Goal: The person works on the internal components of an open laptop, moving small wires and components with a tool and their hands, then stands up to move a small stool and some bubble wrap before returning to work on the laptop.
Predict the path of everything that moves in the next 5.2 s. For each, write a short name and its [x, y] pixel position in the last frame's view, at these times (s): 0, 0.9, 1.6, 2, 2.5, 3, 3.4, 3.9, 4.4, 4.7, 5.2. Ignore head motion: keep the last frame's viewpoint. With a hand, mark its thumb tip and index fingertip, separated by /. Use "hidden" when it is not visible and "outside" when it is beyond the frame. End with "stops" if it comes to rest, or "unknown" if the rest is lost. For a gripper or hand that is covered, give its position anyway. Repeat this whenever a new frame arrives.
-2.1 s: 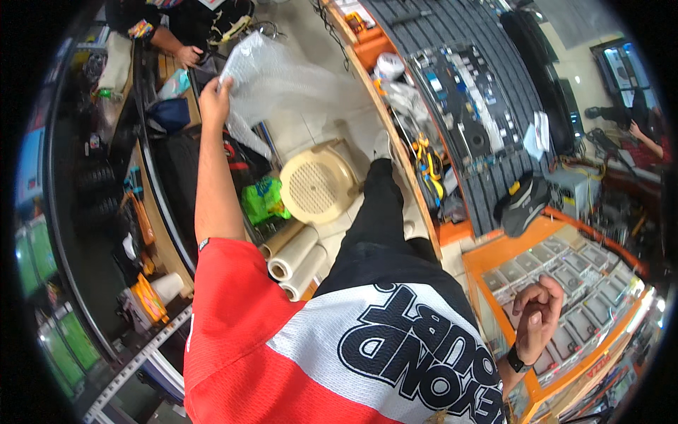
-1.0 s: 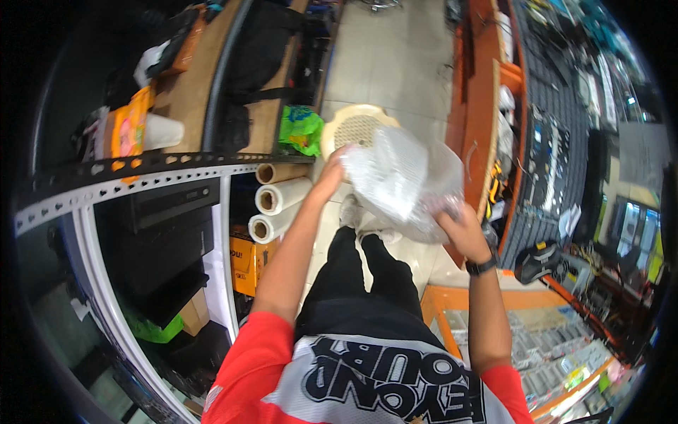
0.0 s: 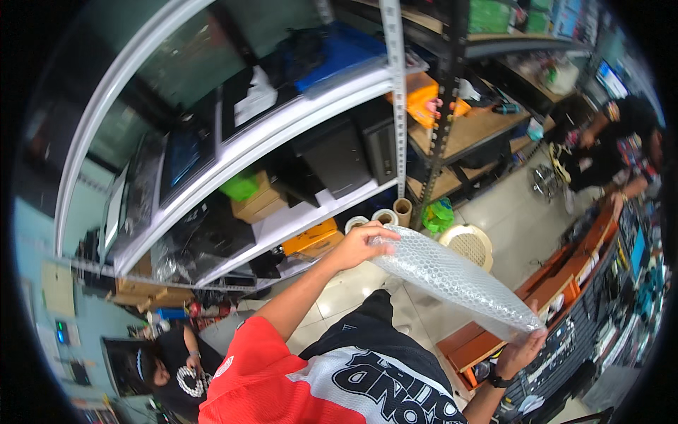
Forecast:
clear bubble wrap sheet: [456, 278] [278, 159] [285, 120] [285, 120] hidden hidden hidden hidden hidden hidden hidden
beige plastic stool: [467, 247] [467, 247] [467, 247] [467, 247] [467, 247] [472, 252] [495, 264] [511, 276] stops
left hand: [393, 255]/[396, 235] [191, 117]/[201, 111] [167, 110]/[169, 101] [367, 222]/[373, 215] [425, 248]/[419, 245] [442, 242]/[436, 234] [464, 263]/[459, 251] [491, 262]/[485, 257] [487, 256]/[483, 254] stops
right hand: [539, 332]/[537, 312] [444, 136]/[441, 119] [428, 292]/[426, 288] [444, 308]/[444, 309] [440, 330]/[440, 333] [464, 285]/[473, 290] [493, 276]/[505, 276] [498, 278]/[509, 275] [490, 277]/[501, 274] stops

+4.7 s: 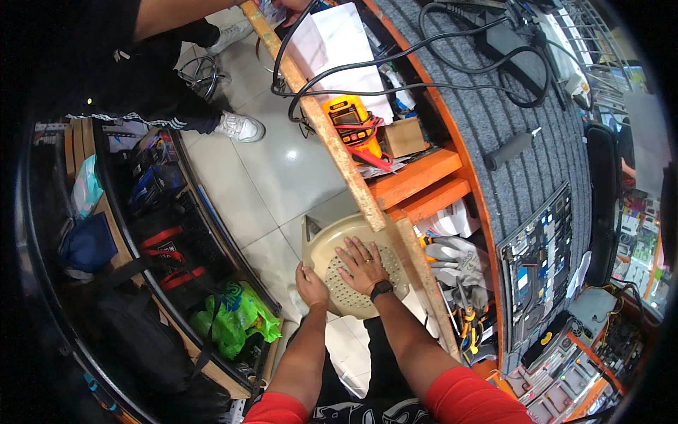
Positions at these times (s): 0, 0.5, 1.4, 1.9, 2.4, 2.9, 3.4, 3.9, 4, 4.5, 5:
beige plastic stool: [352, 267] [352, 268] [328, 281] [330, 292] [315, 290] [310, 291] [296, 210] [277, 198] [278, 200] [263, 204] [252, 199]
left hand: [306, 267]/[301, 263] [313, 267]/[307, 261] [322, 262]/[318, 254] [332, 279]/[311, 255] [288, 273]/[264, 258] [307, 218]/[287, 207] [283, 207]/[277, 206] [275, 210]/[268, 198] [275, 208]/[265, 198] [275, 220]/[258, 210] [276, 216]/[258, 209]
right hand: [340, 271]/[336, 248] [347, 269]/[344, 247] [358, 260]/[355, 237] [355, 255]/[355, 232] [365, 233]/[375, 207] [348, 225]/[344, 212] [353, 172]/[356, 159] [353, 179]/[353, 163] [354, 178]/[355, 163] [363, 170]/[365, 159] [362, 169]/[361, 160]

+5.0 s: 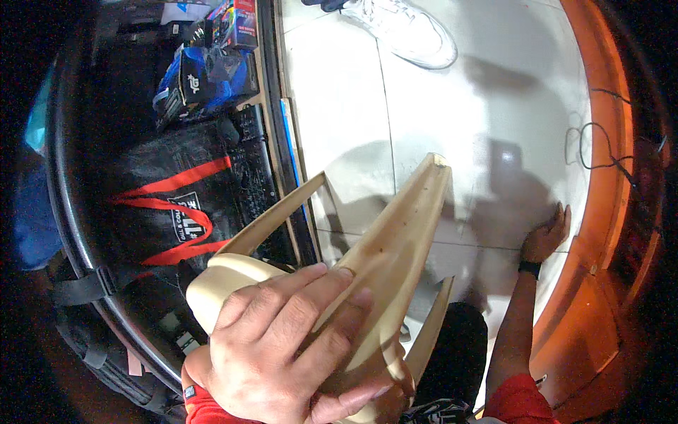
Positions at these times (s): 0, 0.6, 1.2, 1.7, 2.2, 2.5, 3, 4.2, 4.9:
beige plastic stool: [344, 297] [356, 289] [259, 319] [268, 320] [337, 305] [356, 300] [375, 295] [298, 311] [266, 325]
left hand: [391, 390]/[353, 299] [379, 380]/[356, 293] [392, 377]/[386, 308] [406, 389]/[401, 327] [368, 383]/[388, 325] [383, 383]/[383, 322] [365, 386]/[385, 317] [366, 383]/[390, 315] [382, 383]/[397, 326]

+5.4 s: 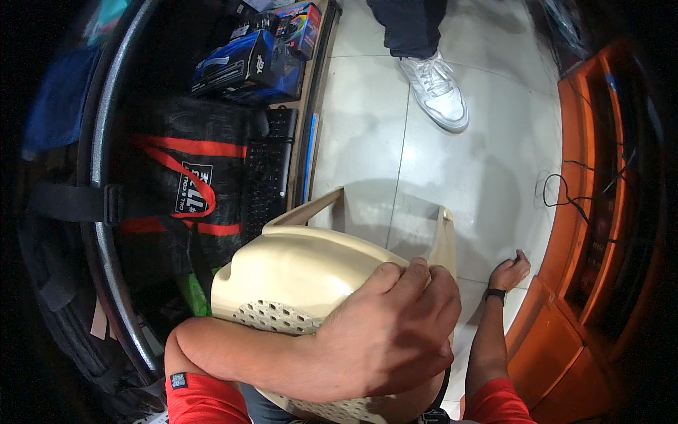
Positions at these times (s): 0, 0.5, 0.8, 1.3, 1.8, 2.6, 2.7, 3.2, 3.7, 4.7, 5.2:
beige plastic stool: [312, 297] [321, 295] [339, 313] [354, 315] [326, 324] [328, 329] [332, 330] [328, 337] [336, 339] [330, 340] [331, 336]
left hand: [425, 343]/[451, 289] [415, 333]/[445, 281] [407, 328]/[445, 279] [406, 327]/[442, 283] [443, 324]/[443, 300] [445, 320]/[435, 303] [447, 320]/[437, 303] [438, 318]/[443, 301] [437, 319]/[448, 293] [432, 313]/[436, 293] [436, 318]/[438, 300]
right hand: [513, 262]/[520, 251] [509, 262]/[515, 251] [506, 260]/[513, 249] [505, 259]/[513, 248] [538, 240]/[540, 233] unknown

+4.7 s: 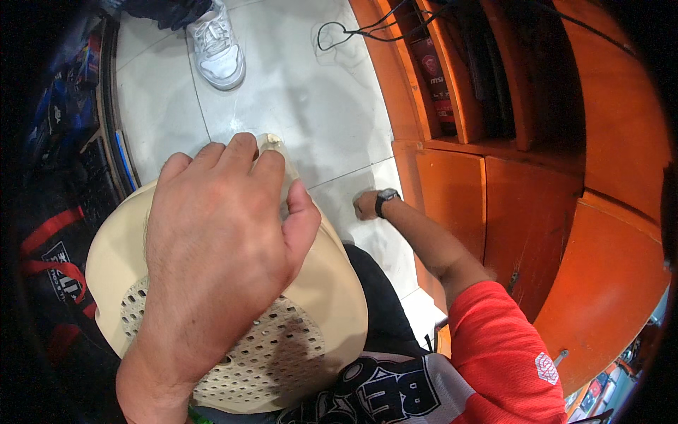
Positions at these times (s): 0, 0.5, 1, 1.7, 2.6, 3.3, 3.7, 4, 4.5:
beige plastic stool: [228, 307] [225, 303] [225, 302] [221, 303] [233, 266] [232, 274] [232, 274] [229, 273] [212, 293]
left hand: [278, 198]/[267, 176] [287, 201]/[275, 181] [287, 202]/[273, 187] [290, 197]/[273, 187] [187, 239]/[120, 206] [286, 361]/[259, 317] [303, 382]/[262, 348] [291, 323]/[223, 275] [220, 304]/[133, 220]
right hand: [361, 213]/[361, 209] [355, 232]/[357, 213] [354, 229]/[357, 212] [353, 228]/[356, 212] [269, 247]/[303, 171] outside outside/[466, 412] outside/[546, 410] unknown

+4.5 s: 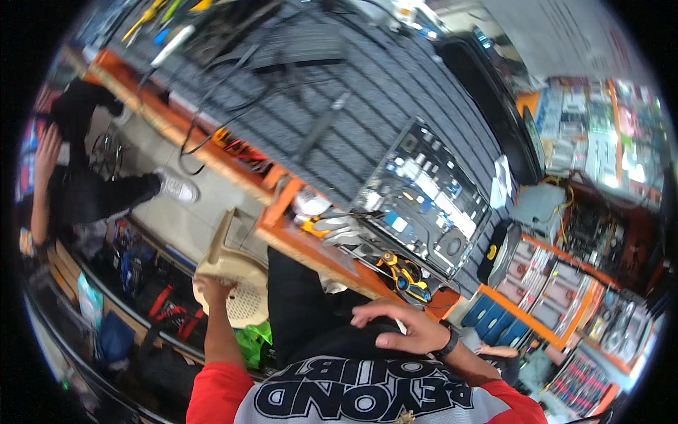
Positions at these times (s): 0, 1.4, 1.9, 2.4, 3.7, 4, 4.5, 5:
beige plastic stool: [235, 284] [366, 339] hidden hidden hidden hidden hidden hidden
thin black laptop cable: hidden [437, 318] [476, 280] [477, 280] [472, 291] [466, 307] [472, 307] [465, 314]
left hand: [237, 286]/[194, 274] [396, 328]/[415, 299] [443, 268]/[447, 260] [442, 263]/[448, 260] [456, 260]/[463, 256] [439, 261]/[447, 265] stops
right hand: [374, 342]/[355, 310] [456, 279]/[458, 273] [472, 255]/[473, 248] [473, 268]/[475, 264] [450, 277]/[456, 271] stops

